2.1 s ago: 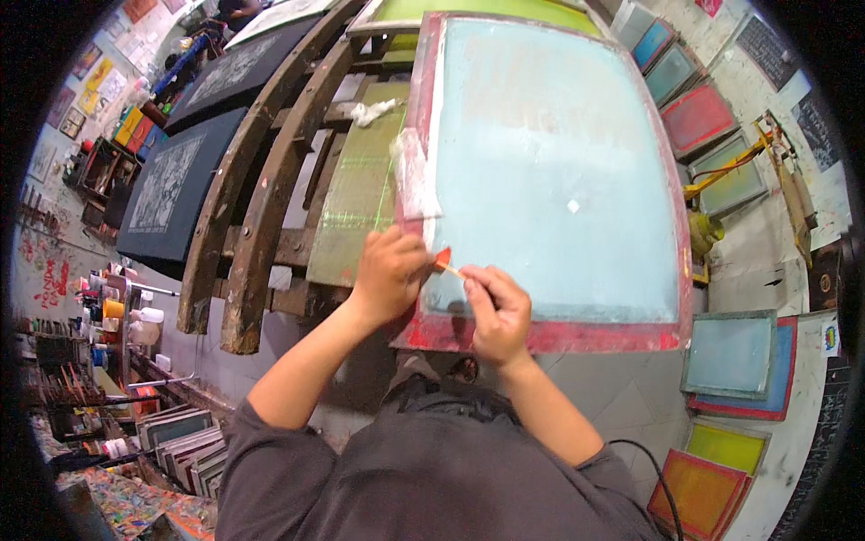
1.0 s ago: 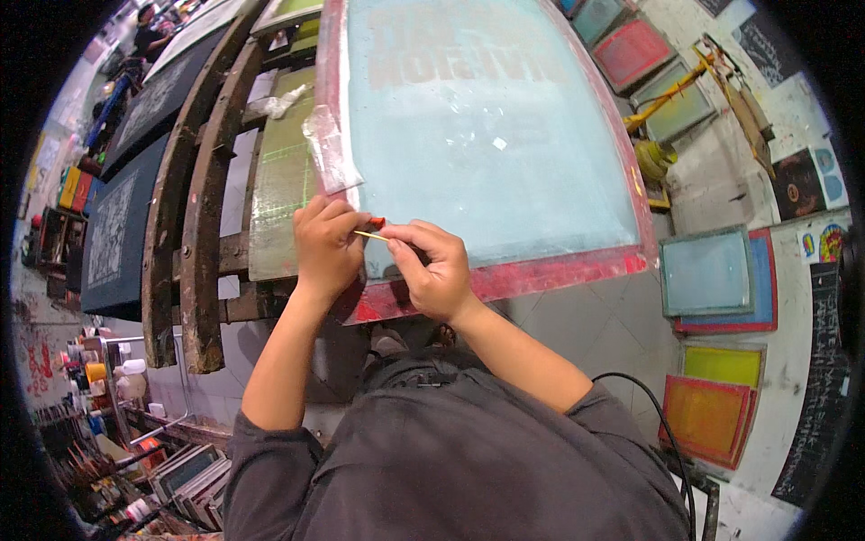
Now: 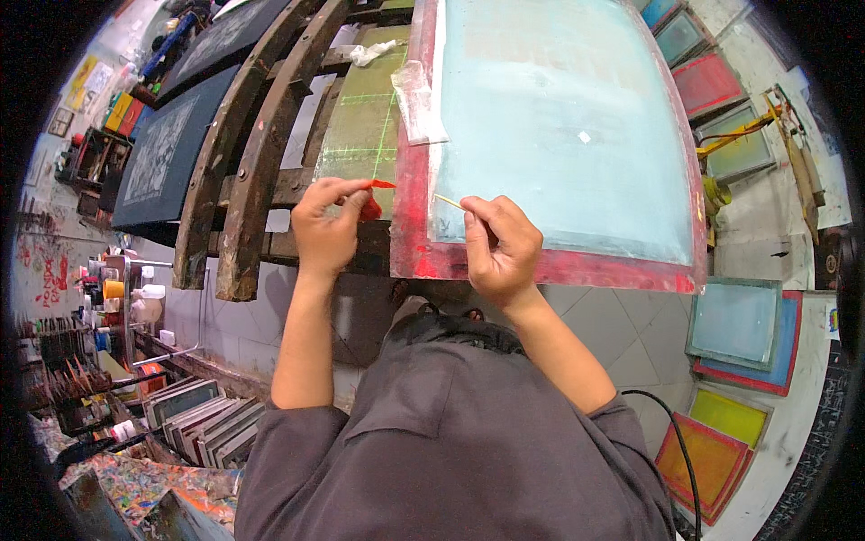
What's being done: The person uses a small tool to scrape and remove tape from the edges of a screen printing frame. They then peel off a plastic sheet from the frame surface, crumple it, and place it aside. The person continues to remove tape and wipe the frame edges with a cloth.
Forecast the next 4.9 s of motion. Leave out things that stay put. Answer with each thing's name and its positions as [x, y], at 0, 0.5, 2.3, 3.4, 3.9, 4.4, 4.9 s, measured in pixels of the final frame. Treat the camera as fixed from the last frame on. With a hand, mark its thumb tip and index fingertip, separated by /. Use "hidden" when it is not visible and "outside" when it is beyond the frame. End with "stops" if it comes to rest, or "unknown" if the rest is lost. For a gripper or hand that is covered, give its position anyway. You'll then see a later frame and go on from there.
thin wooden stick: [450, 202] [465, 194] [446, 262] [433, 257] [436, 255] [446, 232] [449, 228]
small orange cloth: [373, 199] [369, 177] [363, 169] stops
small pinkish tape scrap: hidden hidden hidden [430, 253] [430, 253] [430, 253] [404, 250]
left hand: [364, 194]/[365, 186] [361, 175]/[359, 161] unknown
right hand: [474, 212]/[466, 201] [484, 209]/[480, 195] [465, 271]/[456, 261] [452, 268]/[441, 261] [453, 267]/[445, 258] [464, 243]/[458, 234] [469, 239]/[463, 229]

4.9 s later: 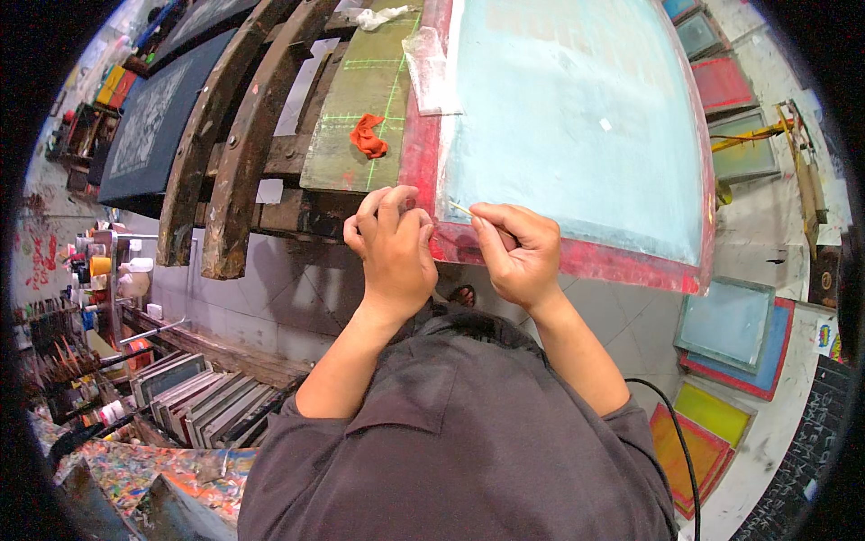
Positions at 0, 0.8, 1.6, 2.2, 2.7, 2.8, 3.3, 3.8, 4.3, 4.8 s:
thin wooden stick: [461, 207] [462, 212] [504, 216] [545, 233] stops
small pinkish tape scrap: [409, 227] [365, 222] [225, 166] [267, 96] [269, 97] [268, 97] [256, 97] [259, 101] [252, 96] [250, 128]
left hand: [426, 229]/[423, 221] [350, 222]/[352, 223] [209, 162]/[212, 159] [261, 93]/[261, 86] [261, 91]/[263, 84] [261, 90]/[263, 86] [250, 96]/[251, 92] [247, 113]/[256, 101] [247, 97]/[250, 92] [244, 129]/[245, 124]
right hand: [481, 219]/[476, 209] [482, 222]/[479, 215] [513, 227]/[510, 219] [550, 246]/[546, 235] [555, 244]/[550, 227] [555, 242]/[550, 226] [555, 242]/[547, 226] [553, 242]/[548, 227] [554, 240]/[546, 218] [555, 244]/[550, 225]

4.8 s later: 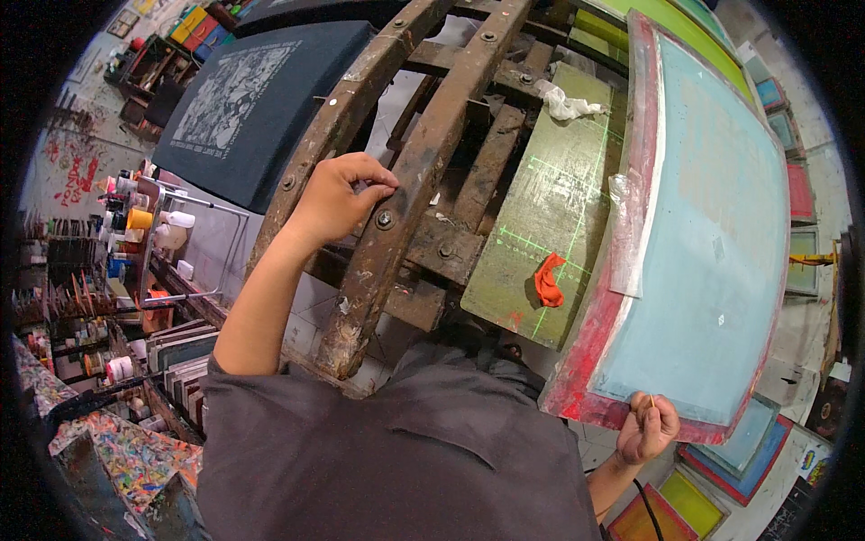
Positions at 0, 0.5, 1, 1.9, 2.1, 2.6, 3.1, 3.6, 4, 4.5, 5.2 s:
small pinkish tape scrap: [395, 188] [392, 183] [388, 178] [405, 156] [403, 160] [404, 165] stops
left hand: [388, 188]/[390, 180] [383, 188]/[384, 179] [386, 168]/[390, 164] [397, 160]/[402, 152] [399, 163]/[401, 157] [387, 174]/[400, 167] [382, 169]/[394, 146] [379, 169]/[384, 151] [369, 177]/[381, 150] [444, 251]/[451, 210] [528, 275]/[534, 265]

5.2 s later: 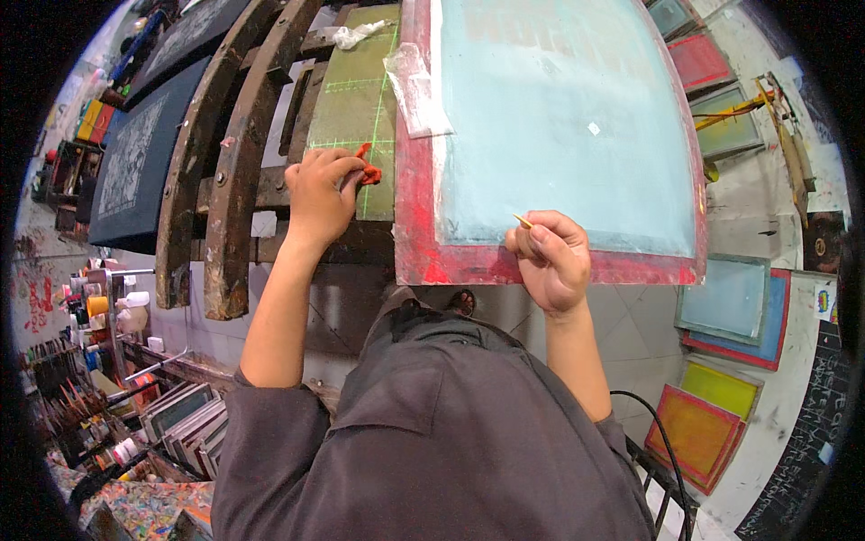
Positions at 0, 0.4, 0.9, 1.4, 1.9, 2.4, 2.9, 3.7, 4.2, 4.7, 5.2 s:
thin wooden stick: [524, 222] [500, 228] [494, 229] [643, 209] [651, 224] [652, 225] [654, 229] [657, 226] [671, 232] [602, 190] [484, 141]
small orange cloth: [368, 168] [442, 258] [443, 250] [440, 240] [486, 237] [588, 249] [431, 214] [364, 144] stops
left hand: [358, 175]/[360, 165] [428, 273]/[434, 261] [429, 257]/[433, 239] [433, 250]/[437, 240] [473, 251]/[482, 241] [566, 267]/[584, 260] [410, 228]/[425, 219] [361, 143]/[351, 123] [409, 84]/[392, 53] [415, 104]/[418, 60] [428, 71]/[429, 63]
right hand: [539, 233]/[525, 220] [516, 238]/[505, 229] [511, 237]/[501, 229] [650, 223]/[649, 210] [652, 232]/[654, 228] [653, 238]/[657, 232] [657, 241]/[658, 234] [659, 239]/[661, 231] [673, 242]/[672, 234] [579, 163]/[576, 155] [483, 139]/[482, 135]

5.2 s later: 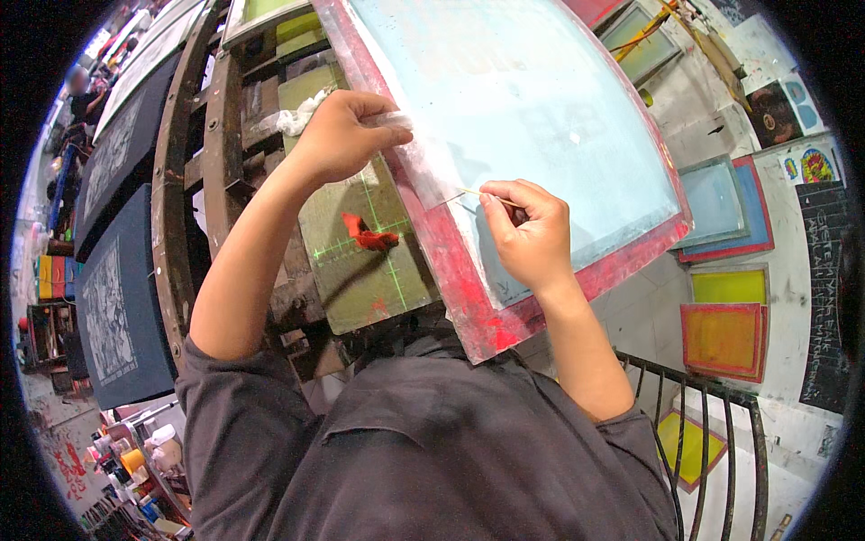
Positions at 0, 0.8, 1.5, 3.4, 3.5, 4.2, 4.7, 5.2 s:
thin wooden stick: [489, 196] [463, 206] [461, 203] [450, 200] [447, 205] [439, 201] [460, 190] [452, 195]
long clear plastic tape strip: [422, 160] [412, 168] [407, 162] [392, 150] [392, 150] [390, 143] stops
left hand: [404, 138]/[398, 128] [391, 144]/[386, 140] [384, 134]/[378, 131] [360, 120]/[362, 113] [360, 119]/[361, 113] [351, 111]/[352, 103] [351, 111]/[351, 103] [343, 111]/[345, 103]
right hand: [488, 196]/[484, 191] [480, 212]/[476, 209] [476, 216]/[475, 209] [468, 225]/[461, 207] [467, 225]/[460, 207] [462, 233]/[452, 211] [474, 216]/[469, 201] [471, 217]/[464, 204]

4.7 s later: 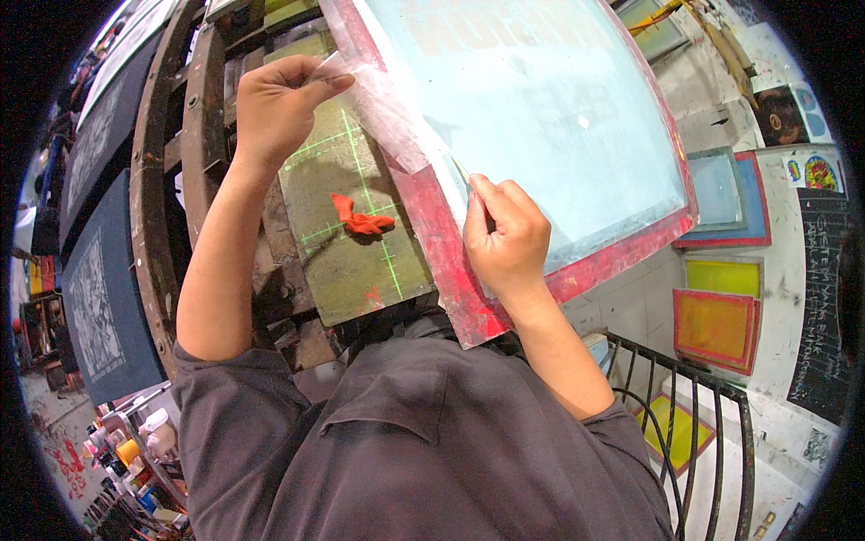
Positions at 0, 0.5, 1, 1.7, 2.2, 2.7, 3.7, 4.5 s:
thin wooden stick: [461, 169] [452, 174] [456, 175] [536, 166] [495, 163] [491, 170] [475, 179] [462, 186]
long clear plastic tape strip: [383, 115] [384, 112] [382, 110] [380, 112] [364, 101] [350, 89] [309, 72] [299, 62]
left hand: [340, 81]/[340, 73] [331, 82]/[334, 73] [329, 80]/[332, 71] [326, 79]/[331, 71] [315, 72]/[318, 62] [295, 65]/[297, 56] [231, 57]/[226, 50] [224, 37]/[207, 38]
right hand: [476, 198]/[470, 181] [472, 199]/[465, 184] [477, 199]/[470, 183] [538, 182]/[533, 164] [512, 190]/[508, 171] [508, 194]/[502, 179] [495, 202]/[490, 188] [487, 209]/[482, 195]

